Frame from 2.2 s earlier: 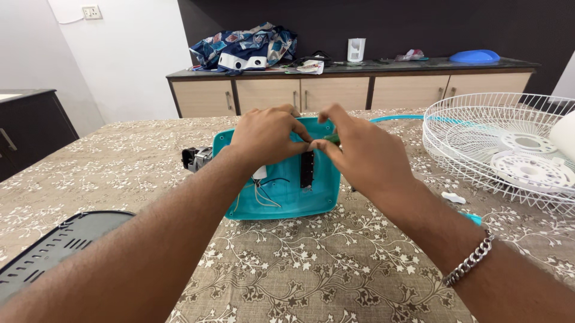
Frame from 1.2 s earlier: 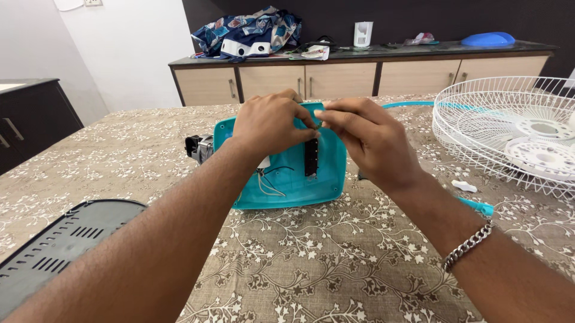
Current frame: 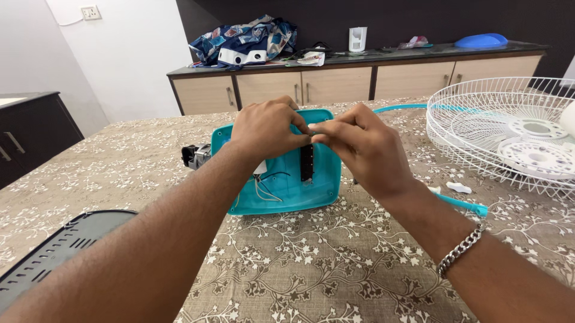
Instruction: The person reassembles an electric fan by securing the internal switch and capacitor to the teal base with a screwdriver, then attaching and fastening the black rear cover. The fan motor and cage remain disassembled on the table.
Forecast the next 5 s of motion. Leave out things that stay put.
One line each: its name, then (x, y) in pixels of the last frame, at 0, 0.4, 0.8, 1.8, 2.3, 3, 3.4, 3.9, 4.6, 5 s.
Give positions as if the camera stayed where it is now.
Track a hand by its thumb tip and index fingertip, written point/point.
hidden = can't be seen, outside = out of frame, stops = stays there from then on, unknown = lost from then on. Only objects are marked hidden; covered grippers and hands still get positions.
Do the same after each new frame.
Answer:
green-handled screwdriver: hidden hidden hidden (371, 139) (379, 185) (375, 184) (375, 181) (376, 186) stops
small metal screw: hidden hidden hidden hidden hidden hidden hidden (293, 185) (325, 180) (320, 185)
left hand: (311, 144)/(304, 137) (309, 144)/(304, 131) (311, 143)/(304, 133) (197, 112)/(190, 108) (139, 223)/(141, 213) (142, 223)/(139, 223) (136, 208)/(134, 214) (294, 178)/(296, 183) (292, 180)/(287, 164) (306, 190)/(298, 169)
right hand: (319, 142)/(317, 125) (318, 149)/(302, 137) (314, 147)/(311, 135) (356, 123)/(354, 110) (367, 182)/(369, 176) (358, 180)/(360, 176) (355, 175)/(358, 169) (308, 203)/(302, 173) (329, 183)/(327, 174) (324, 189)/(321, 182)

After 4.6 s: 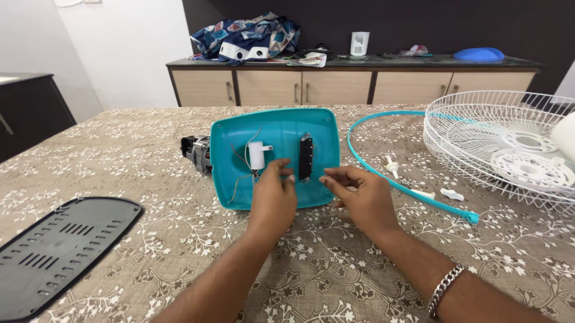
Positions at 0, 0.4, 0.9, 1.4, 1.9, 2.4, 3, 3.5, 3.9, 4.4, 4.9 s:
small metal screw: (323, 179) (317, 183) (315, 187) (314, 185) (311, 185) (313, 187) (317, 185) (318, 178) (321, 175) (318, 182) (314, 187)
left hand: (289, 177)/(286, 161) (303, 187)/(296, 166) (301, 183)/(297, 167) (303, 185)/(298, 167) (308, 187)/(298, 165) (310, 188)/(299, 165) (313, 188)/(304, 162) (307, 176)/(293, 162) (310, 151)/(315, 122) (311, 157)/(313, 135) (309, 157)/(310, 138)
right hand: (327, 182)/(325, 173) (321, 187)/(318, 180) (322, 192)/(318, 185) (322, 192)/(318, 184) (319, 193)/(315, 187) (321, 196)/(317, 188) (321, 195)/(318, 185) (322, 181)/(320, 178) (325, 179)/(323, 175) (324, 187)/(322, 186) (320, 191)/(317, 191)

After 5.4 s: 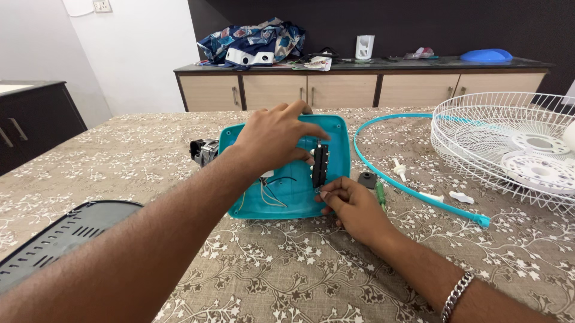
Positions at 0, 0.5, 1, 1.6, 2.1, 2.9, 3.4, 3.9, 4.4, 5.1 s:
left hand: (309, 170)/(329, 138) (315, 165)/(317, 143) (313, 158)/(307, 142) (317, 194)/(312, 188) (315, 193)/(315, 186) (316, 193)/(314, 185) (316, 194)/(314, 185) (314, 188)/(300, 178) (310, 158)/(331, 128) (310, 166)/(326, 147)
right hand: (327, 195)/(324, 195) (335, 189)/(332, 189) (332, 191)/(334, 188) (334, 190)/(334, 187) (327, 191)/(325, 190) (326, 191)/(325, 190) (325, 191)/(327, 191) (325, 190)/(329, 191) (325, 192)/(333, 184) (323, 191)/(323, 185)

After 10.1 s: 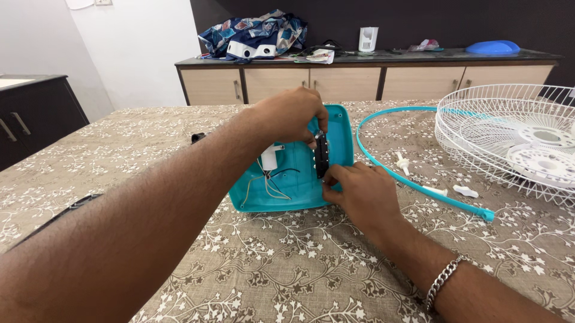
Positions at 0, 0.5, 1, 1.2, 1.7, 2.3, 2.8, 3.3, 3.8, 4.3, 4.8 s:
green-handled screwdriver: (385, 185) (385, 185) (385, 185) (385, 185) (385, 185) (385, 185) (376, 176) (352, 198) stops
left hand: (310, 151)/(322, 132) (311, 151)/(323, 133) (311, 151)/(323, 132) (311, 151)/(323, 132) (310, 152)/(323, 133) (315, 139)/(318, 105) (329, 191)/(308, 173) (327, 186)/(316, 170) (326, 187)/(317, 171) (324, 187)/(318, 172) (327, 192)/(313, 175)
right hand: (324, 192)/(330, 182) (324, 193)/(329, 182) (323, 195)/(329, 184) (321, 187)/(333, 189) (322, 194)/(330, 185) (363, 156)/(383, 171) (379, 189)/(386, 187) (335, 201)/(343, 193) (336, 202)/(340, 189) (337, 204)/(339, 192) (333, 201)/(335, 191)

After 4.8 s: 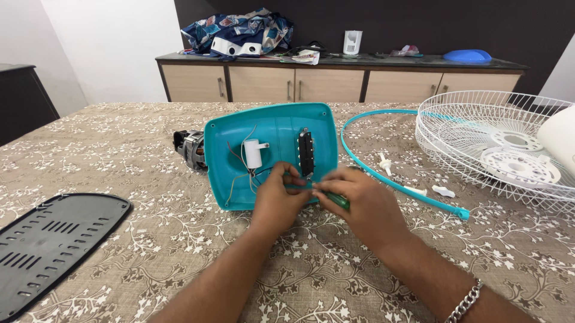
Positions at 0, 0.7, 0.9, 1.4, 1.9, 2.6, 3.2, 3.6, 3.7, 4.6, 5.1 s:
green-handled screwdriver: (332, 196) hidden hidden hidden (331, 182) (336, 182) (338, 184) (339, 191) (340, 190) (336, 193) (334, 188)
left hand: (311, 192)/(298, 174) (306, 184)/(305, 176) (306, 183)/(305, 173) (298, 177)/(280, 169) (226, 146)/(199, 149) (223, 124)/(200, 125) (308, 96)/(275, 115) (307, 100)/(272, 118) (309, 99)/(275, 118) (299, 101)/(272, 112) (295, 102)/(270, 111)
right hand: (317, 199)/(319, 190) (320, 210)/(310, 199) (318, 208)/(312, 197) (320, 206)/(312, 192) (331, 194)/(332, 183) (334, 189)/(340, 176) (335, 185)/(336, 179) (326, 195)/(341, 190) (326, 195)/(342, 190) (328, 201)/(334, 192) (329, 200)/(333, 190)

